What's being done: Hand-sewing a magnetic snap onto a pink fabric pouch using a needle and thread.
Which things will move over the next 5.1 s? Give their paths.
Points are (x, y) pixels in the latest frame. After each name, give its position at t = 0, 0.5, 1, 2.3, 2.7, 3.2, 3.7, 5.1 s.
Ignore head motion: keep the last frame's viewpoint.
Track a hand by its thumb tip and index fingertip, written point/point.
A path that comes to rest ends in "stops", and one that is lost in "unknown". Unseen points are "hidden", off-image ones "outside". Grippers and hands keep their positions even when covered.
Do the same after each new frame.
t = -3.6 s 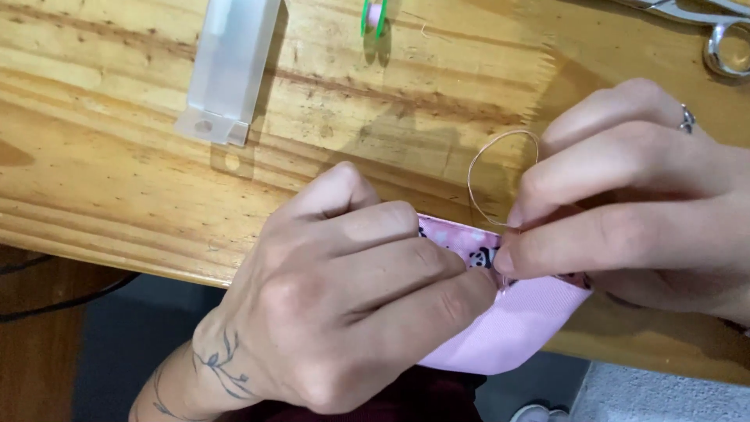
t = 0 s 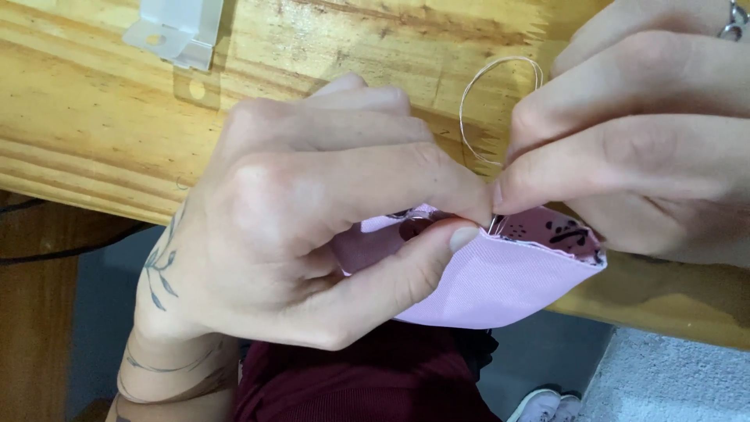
pink fabric pouch with metal snap: (475, 272) (467, 289) (432, 326) (464, 396) (469, 398) (455, 383) (488, 327) (492, 313)
sewing needle with pink thread: hidden hidden (491, 262) hidden hidden (495, 217) (492, 195) (485, 192)
left hand: (462, 242)/(480, 233) (466, 229)/(481, 227) (467, 243)/(458, 234) (505, 265)/(481, 246) (522, 284)/(472, 247) (483, 228)/(462, 203) (484, 193)/(459, 190) (489, 201)/(476, 200)

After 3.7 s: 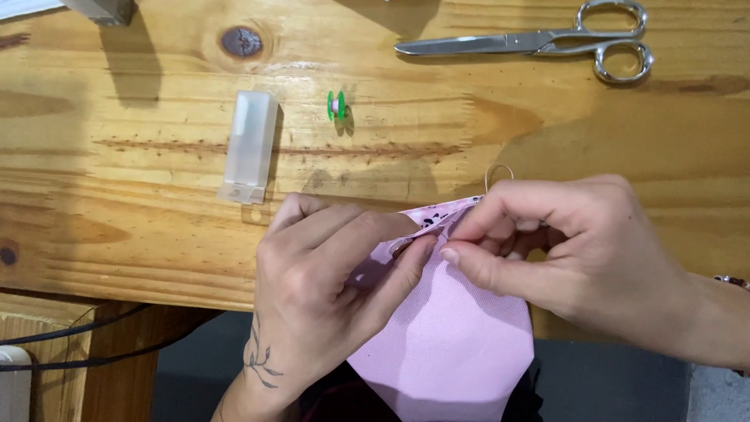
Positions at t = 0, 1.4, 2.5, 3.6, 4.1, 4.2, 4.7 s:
pink fabric pouch with metal snap: (445, 314) (449, 307) (459, 355) (450, 378) (444, 370) (442, 365) (439, 349)
sewing needle with pink thread: (446, 239) (442, 238) (441, 250) (521, 42) (487, 122) (481, 136) (454, 197)
left hand: (428, 237)/(413, 238) (432, 241)/(427, 242) (454, 288)/(430, 278) (453, 315)/(456, 297) (446, 317)/(446, 301) (446, 311)/(456, 285) (452, 308)/(432, 285)
right hand: (452, 262)/(458, 260) (451, 259)/(450, 256) (437, 241)/(450, 260) (527, 1)/(503, 63) unknown

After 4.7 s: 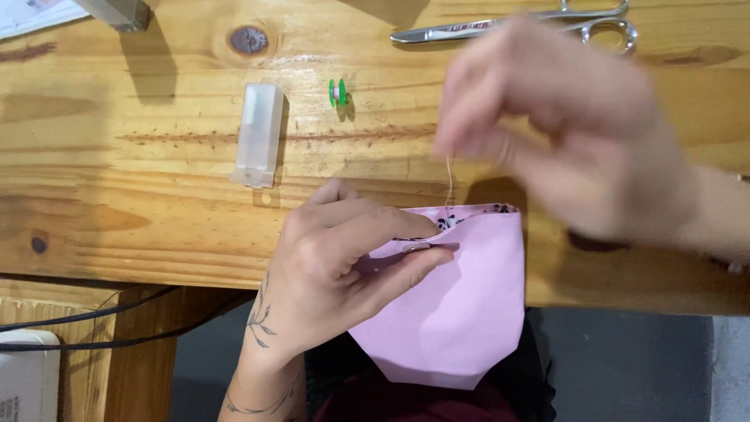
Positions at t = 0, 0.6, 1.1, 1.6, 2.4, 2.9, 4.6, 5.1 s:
pink fabric pouch with metal snap: (443, 297) (443, 273) stops
sewing needle with pink thread: (450, 150) (439, 213) (436, 219) (437, 222) (438, 232) (439, 235) hidden hidden
left hand: (454, 259)/(435, 239) (439, 245)/(435, 236) (439, 243)/(434, 237) (439, 242)/(435, 236) (440, 242)/(437, 237) (439, 245)/(437, 234) (439, 226)/(423, 215) (437, 224)/(427, 218)
right hand: (448, 135)/(446, 156) (468, 177)/(444, 205) (467, 180)/(444, 211) (462, 178)/(442, 208) (455, 189)/(443, 217) (448, 188)/(437, 224) unknown

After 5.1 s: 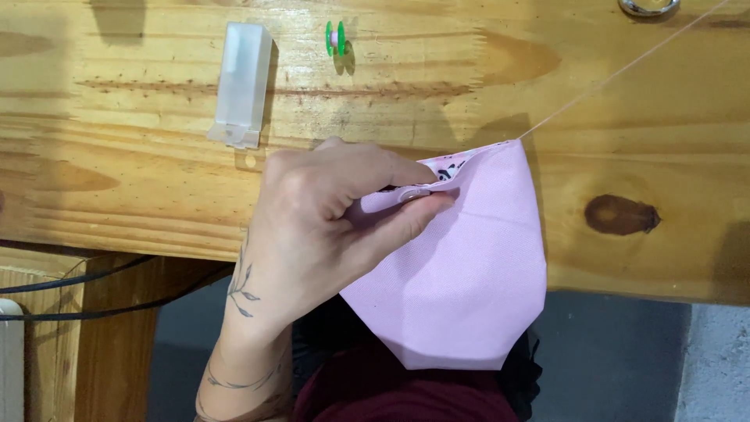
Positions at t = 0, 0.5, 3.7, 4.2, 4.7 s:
pink fabric pouch with metal snap: (451, 258) (441, 263) (456, 288) (453, 280) (446, 277)
sewing needle with pink thread: hidden (450, 214) hidden hidden (526, 10)
left hand: (449, 199)/(437, 192) (435, 203)/(423, 173) (464, 257)/(460, 238) (459, 250)/(462, 223) (458, 254)/(443, 221)

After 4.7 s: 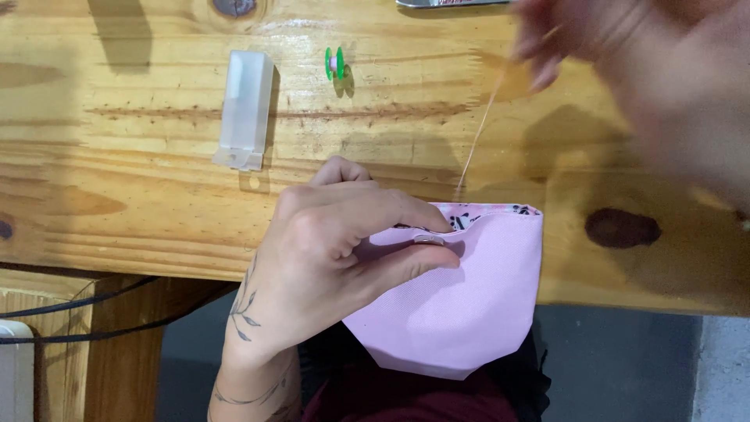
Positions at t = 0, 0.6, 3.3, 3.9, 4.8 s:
pink fabric pouch with metal snap: (449, 291) (438, 286) (437, 279) (425, 298) (449, 284)
sewing needle with pink thread: (519, 29) (446, 216) hidden (433, 228) (450, 216)
left hand: (460, 267)/(445, 236) (450, 254)/(440, 230) (449, 252)/(439, 239) (446, 258)/(400, 212) (437, 223)/(409, 202)
right hand: outside/(531, 14) (450, 175)/(452, 195) unknown

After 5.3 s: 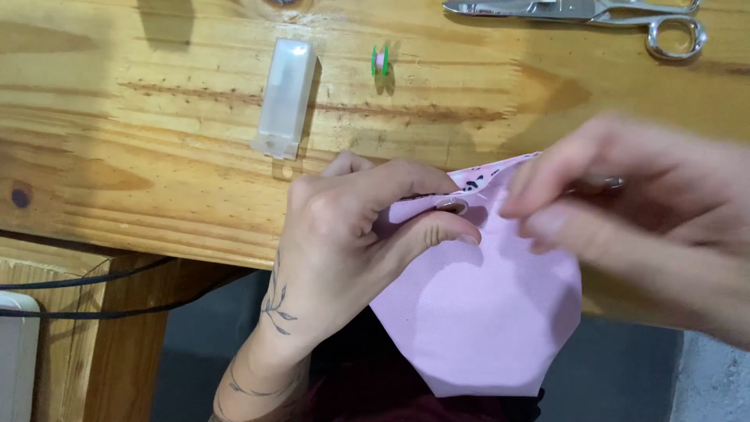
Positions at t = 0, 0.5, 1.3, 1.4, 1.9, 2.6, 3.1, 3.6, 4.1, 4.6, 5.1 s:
pink fabric pouch with metal snap: (480, 281) (483, 281) (483, 277) (483, 278) (486, 276) (504, 269) (512, 277) (530, 293) (540, 301) (531, 303) (533, 294)
sewing needle with pink thread: (506, 216) (481, 216) (481, 214) (481, 214) (481, 211) (481, 207) (484, 211) (504, 220) (531, 233) (610, 109) outside
left hand: (479, 233)/(454, 202) (475, 218)/(459, 196) (477, 220)/(457, 196) (477, 221)/(456, 197) (476, 216)/(457, 201) (465, 197)/(476, 206) (488, 214)/(486, 215) (505, 236)/(493, 233) (519, 255)/(515, 243) (513, 253)/(500, 239) (512, 263)/(504, 254)
right hand: (542, 214)/(538, 208) (490, 236)/(486, 233) (487, 229)/(483, 225) (486, 228)/(485, 225) (487, 227)/(483, 221) (483, 226)/(497, 212) (493, 227)/(478, 205) (629, 96)/(611, 111) (528, 235)/(527, 239) unknown

